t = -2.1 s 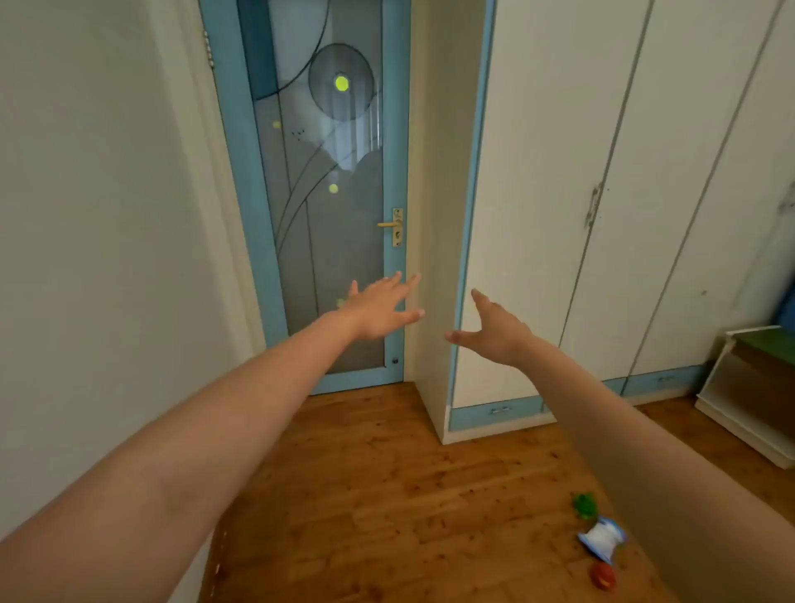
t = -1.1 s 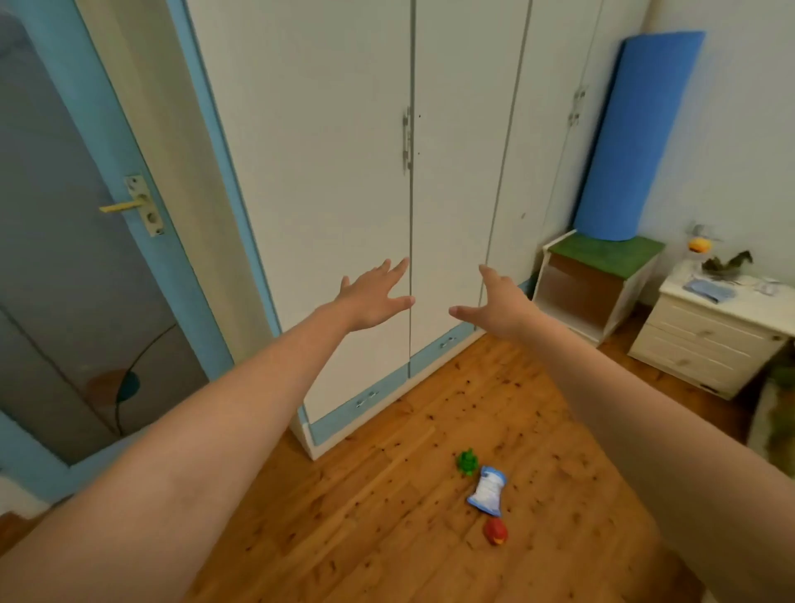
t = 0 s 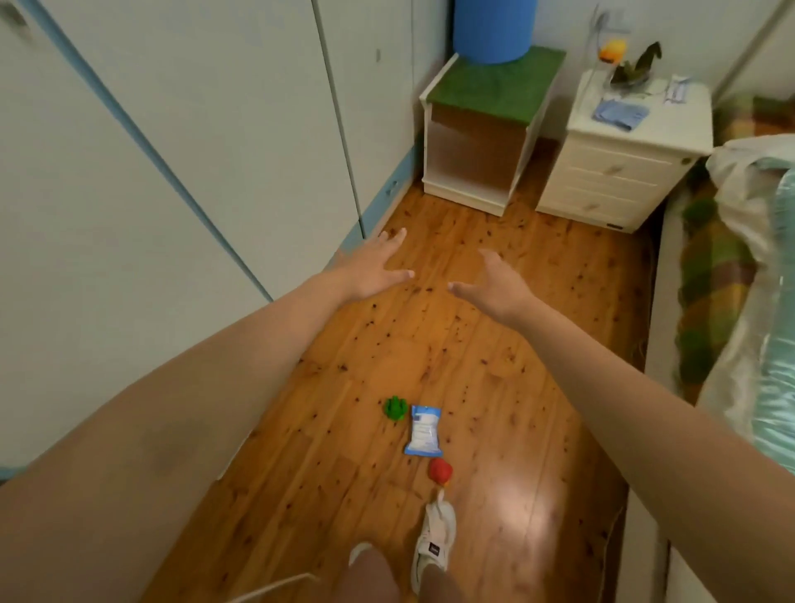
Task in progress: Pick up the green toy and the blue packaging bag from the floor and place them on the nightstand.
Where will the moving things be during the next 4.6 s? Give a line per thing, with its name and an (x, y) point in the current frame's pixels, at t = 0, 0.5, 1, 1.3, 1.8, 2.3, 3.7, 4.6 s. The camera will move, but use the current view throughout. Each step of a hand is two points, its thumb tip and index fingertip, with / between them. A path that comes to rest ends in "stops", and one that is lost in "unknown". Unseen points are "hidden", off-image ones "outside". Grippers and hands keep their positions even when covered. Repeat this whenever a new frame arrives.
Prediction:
green toy: (395, 408) (395, 408) (395, 408) (398, 410) (404, 414) (436, 352) outside outside
blue and white packaging bag: (425, 431) (425, 431) (425, 431) (423, 432) (424, 438) (471, 383) (707, 46) outside
left hand: (416, 271)/(404, 226) (405, 313)/(396, 287) (419, 385)/(416, 360) (415, 413)/(412, 388) (402, 412)/(405, 406) (432, 352)/(435, 346) outside outside
right hand: (442, 282)/(478, 246) (430, 328)/(455, 314) (422, 391)/(439, 380) (414, 412)/(432, 402) (414, 420)/(432, 403) (456, 363)/(478, 346) (694, 2)/outside outside

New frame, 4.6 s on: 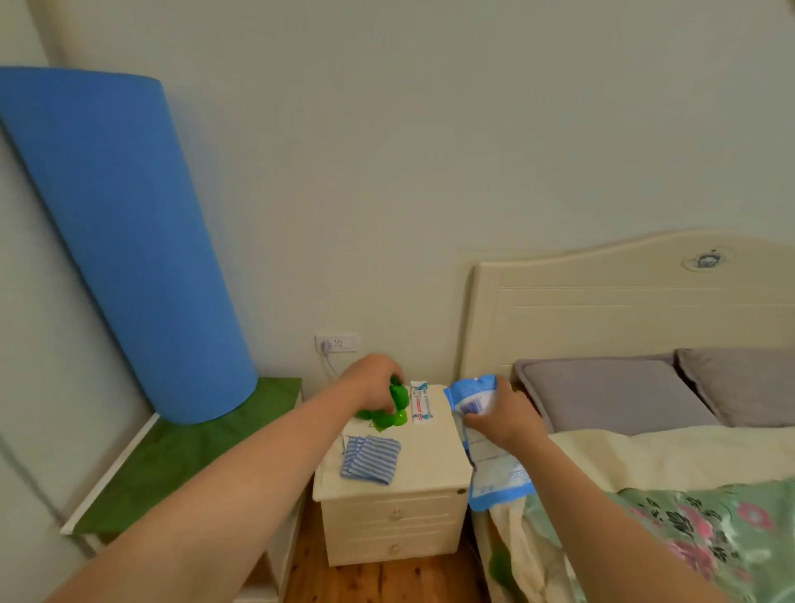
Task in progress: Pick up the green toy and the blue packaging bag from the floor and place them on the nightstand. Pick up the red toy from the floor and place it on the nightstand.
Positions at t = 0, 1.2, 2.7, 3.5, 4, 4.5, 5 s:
green toy: (390, 408) (426, 375) (415, 395) hidden hidden hidden hidden
blue and white packaging bag: (489, 448) (469, 395) (448, 399) hidden hidden hidden hidden
left hand: (393, 410)/(402, 378) (427, 379)/(428, 372) (414, 357)/(398, 335) (149, 302)/(81, 262) unknown
right hand: (459, 411)/(495, 374) (456, 379)/(472, 367) (416, 357)/(427, 337) (182, 282)/(184, 240) outside unknown

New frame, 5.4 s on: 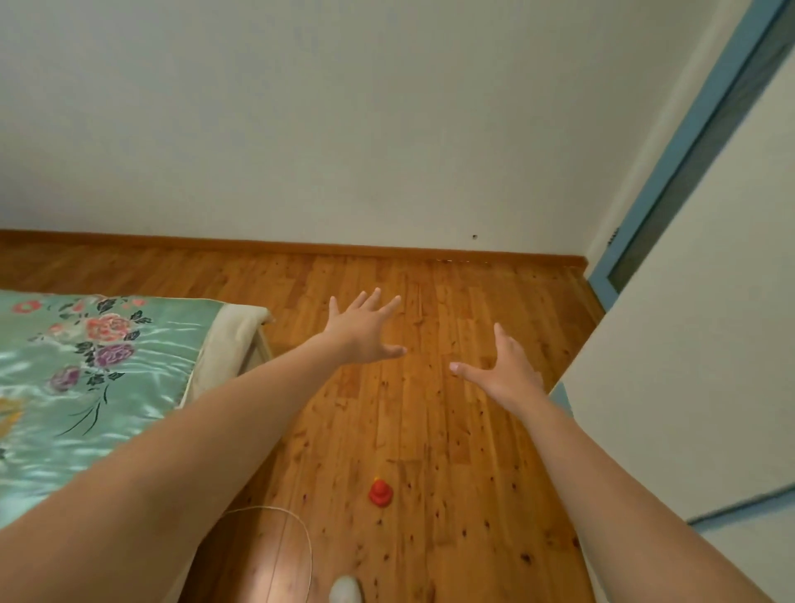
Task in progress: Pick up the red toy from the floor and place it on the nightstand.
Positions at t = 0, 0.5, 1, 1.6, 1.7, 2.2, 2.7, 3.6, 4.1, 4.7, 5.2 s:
red toy: (380, 492) (380, 492) (380, 492) (380, 492) (380, 492) (379, 491) (386, 438) (583, 192) outside hidden hidden
left hand: (409, 348)/(400, 290) (403, 347)/(396, 309) (388, 439)/(378, 411) (343, 504)/(338, 471) (358, 501)/(356, 468) (377, 499)/(378, 472) (385, 448)/(386, 417) (583, 199)/(607, 163) unknown
right hand: (448, 359)/(497, 321) (411, 354)/(430, 322) (396, 440)/(408, 412) (373, 495)/(385, 468) (371, 495)/(383, 469) (372, 496)/(381, 476) (379, 443)/(386, 431) (568, 181)/(589, 175) unknown

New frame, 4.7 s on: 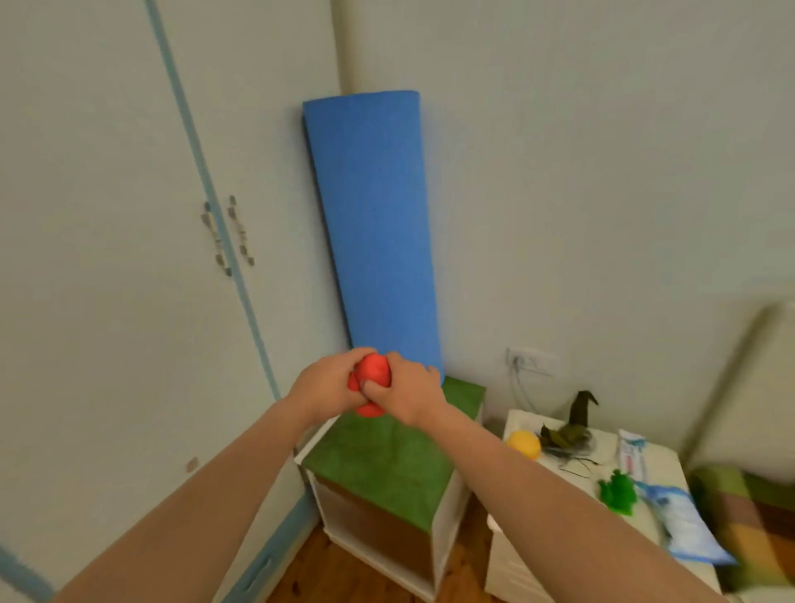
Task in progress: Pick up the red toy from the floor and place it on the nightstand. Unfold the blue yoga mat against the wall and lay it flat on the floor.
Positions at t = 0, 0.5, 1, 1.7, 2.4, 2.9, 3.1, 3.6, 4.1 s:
red toy: (370, 382) (562, 390) (621, 458) (647, 539) (644, 521) hidden hidden hidden hidden
left hand: (372, 397)/(381, 359) (557, 404)/(567, 374) (603, 464)/(628, 442) (635, 533)/(652, 524) (624, 494)/(631, 473) (472, 281)/(471, 253) (362, 210)/(363, 173) (288, 101)/(286, 58) (312, 100)/(313, 64)
right hand: (362, 381)/(380, 370) (552, 392)/(566, 386) (609, 462)/(625, 452) (638, 547)/(647, 537) (642, 506)/(648, 483) (540, 281)/(545, 242) (483, 198)/(489, 148) (382, 102)/(391, 39) (365, 92)/(369, 42)

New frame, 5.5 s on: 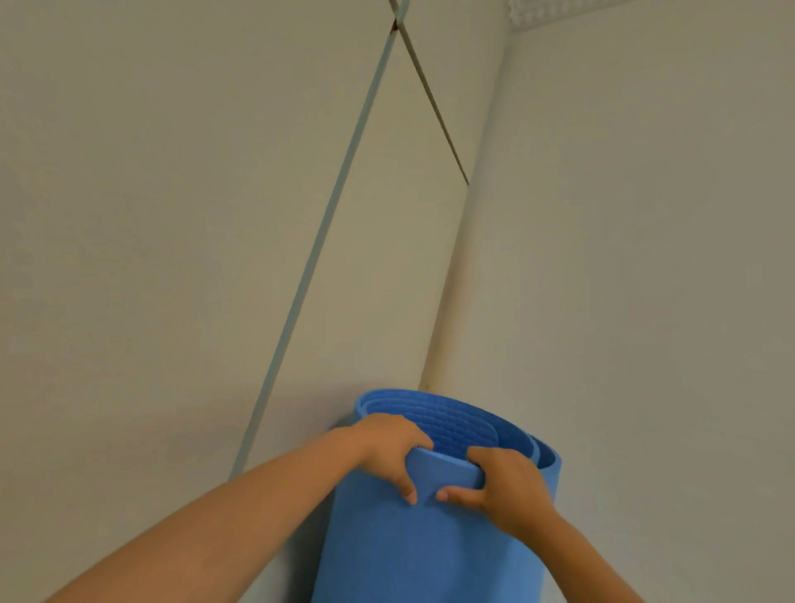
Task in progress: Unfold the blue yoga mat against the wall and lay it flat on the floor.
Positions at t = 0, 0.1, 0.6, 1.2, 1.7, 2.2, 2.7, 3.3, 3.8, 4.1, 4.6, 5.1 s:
blue yoga mat: (435, 516) (446, 541) outside hidden hidden hidden hidden hidden hidden hidden hidden hidden
left hand: (419, 498)/(415, 466) (429, 523)/(425, 485) outside/(454, 577) unknown
right hand: (440, 510)/(485, 485) (448, 535)/(504, 510) outside unknown

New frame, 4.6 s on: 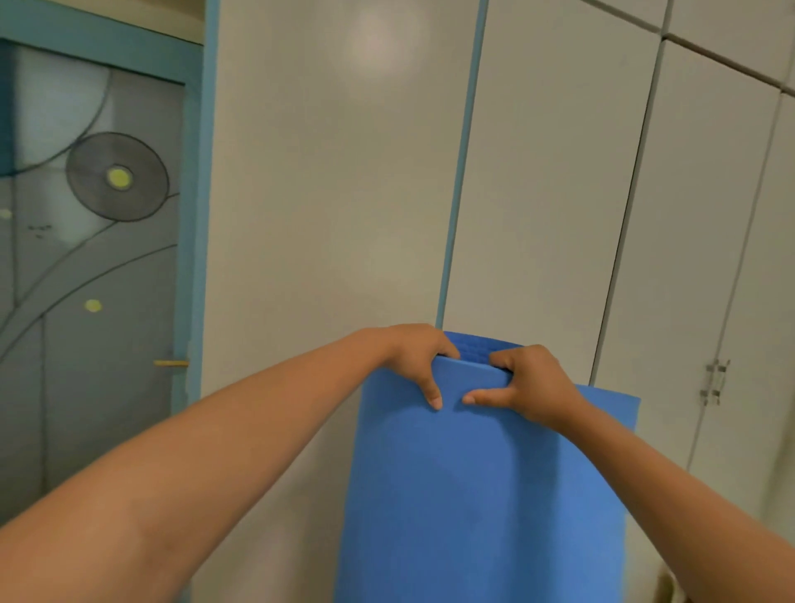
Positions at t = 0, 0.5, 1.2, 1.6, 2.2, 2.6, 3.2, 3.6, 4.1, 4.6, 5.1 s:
blue yoga mat: (484, 485) (366, 526) outside outside hidden outside outside outside outside outside outside
left hand: (443, 408)/(448, 380) (340, 413)/(354, 385) (324, 451)/(331, 414) (167, 522)/(195, 465) outside outside outside outside outside outside outside
right hand: (459, 398)/(505, 389) (360, 401)/(401, 396) (351, 444)/(409, 453) (198, 501)/(265, 508) outside outside outside outside outside outside outside

